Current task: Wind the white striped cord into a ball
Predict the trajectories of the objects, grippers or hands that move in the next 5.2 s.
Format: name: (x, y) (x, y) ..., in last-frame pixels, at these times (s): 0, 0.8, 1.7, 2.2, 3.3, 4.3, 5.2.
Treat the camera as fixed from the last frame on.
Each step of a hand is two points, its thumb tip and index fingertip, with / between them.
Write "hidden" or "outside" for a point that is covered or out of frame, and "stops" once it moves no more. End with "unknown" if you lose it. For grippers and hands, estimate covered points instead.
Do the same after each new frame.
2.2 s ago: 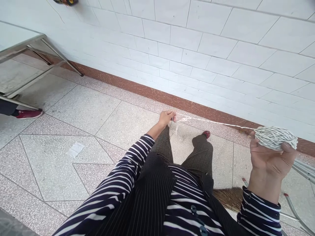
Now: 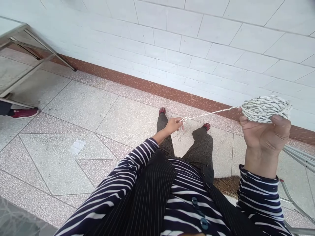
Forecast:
ball of white striped cord: (265, 109) (224, 116) (206, 121) (205, 121) (208, 122) (247, 109) (282, 104)
left hand: (184, 124)/(186, 125) (187, 118)/(185, 122) (197, 120)/(195, 123) (192, 123)/(192, 126) (190, 116)/(188, 121) (190, 128)/(190, 131) (182, 127)/(184, 127)
right hand: (273, 118)/(273, 101) (222, 120)/(226, 113) (196, 123)/(211, 117) (195, 124)/(211, 118) (198, 124)/(215, 118) (237, 114)/(246, 105) (263, 114)/(283, 100)

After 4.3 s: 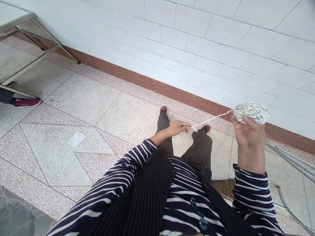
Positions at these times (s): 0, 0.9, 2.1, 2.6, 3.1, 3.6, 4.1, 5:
ball of white striped cord: (251, 113) (287, 110) (241, 110) (257, 108) (228, 112) (234, 110) (211, 115) (207, 127)
left hand: (191, 128)/(191, 131) (183, 127)/(184, 126) (196, 128)/(198, 120) (191, 129)/(190, 134) (206, 120)/(209, 113) (206, 122)/(203, 129) (200, 133)/(194, 139) (200, 120)/(201, 122)
right hand: (241, 117)/(250, 109) (268, 118)/(290, 106) (232, 119)/(245, 100) (252, 112)/(268, 100) (221, 120)/(231, 104) (225, 117)/(239, 103) (205, 120)/(213, 109) (208, 135)/(211, 115)

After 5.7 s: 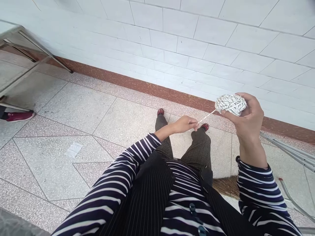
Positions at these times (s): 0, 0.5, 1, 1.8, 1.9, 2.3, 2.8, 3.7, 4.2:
ball of white striped cord: (230, 104) (206, 119) (199, 140) (216, 143) (220, 144) (238, 140) (236, 138) (233, 125) (213, 119)
left hand: (198, 125)/(196, 131) (195, 130)/(192, 136) (198, 129)/(197, 132) (187, 136)/(189, 128) (189, 138)/(191, 130) (184, 132)/(183, 137) (190, 135)/(191, 135) (187, 128)/(190, 126) (205, 121)/(206, 123)
right hand: (219, 111)/(235, 95) (203, 126)/(205, 113) (201, 146)/(198, 131) (219, 151)/(211, 131) (222, 151)/(212, 131) (241, 144)/(232, 123) (242, 145)/(236, 125) (236, 133)/(231, 113) (214, 126)/(215, 109)

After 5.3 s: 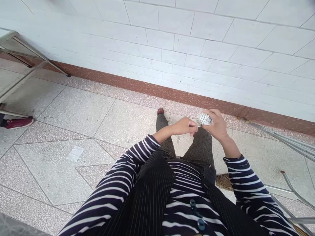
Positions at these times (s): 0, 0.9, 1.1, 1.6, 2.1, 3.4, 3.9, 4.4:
ball of white striped cord: (204, 119) (202, 139) (202, 138) (201, 140) (209, 134) (286, 123) (304, 125) outside
left hand: (197, 130)/(193, 135) (196, 127)/(190, 134) (195, 128)/(193, 131) (195, 126)/(192, 130) (195, 125)/(194, 128) (184, 123)/(182, 128) unknown
right hand: (204, 124)/(203, 112) (207, 140)/(199, 128) (207, 139)/(199, 129) (206, 141)/(199, 130) (212, 136)/(205, 123) outside/(278, 99) unknown

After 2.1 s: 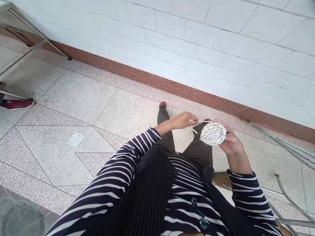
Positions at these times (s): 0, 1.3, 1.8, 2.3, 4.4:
ball of white striped cord: (213, 133) (301, 130) outside outside (297, 134)
left hand: (199, 123)/(198, 126) (187, 120)/(184, 124) unknown
right hand: (217, 136)/(211, 122) outside/(300, 104) unknown

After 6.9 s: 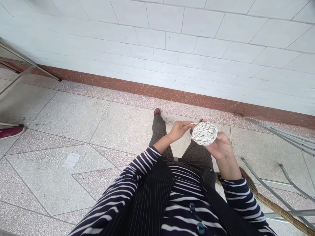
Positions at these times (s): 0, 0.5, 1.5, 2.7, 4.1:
ball of white striped cord: (204, 133) (203, 135) (193, 134) (198, 131) (200, 142)
left hand: (193, 125)/(196, 128) (186, 119)/(185, 124) (188, 132)/(184, 137) (189, 135)/(186, 140) (193, 132)/(194, 133)
right hand: (211, 136)/(204, 123) (210, 140)/(204, 119) (192, 138)/(192, 129) (203, 135)/(197, 122) (205, 145)/(197, 130)

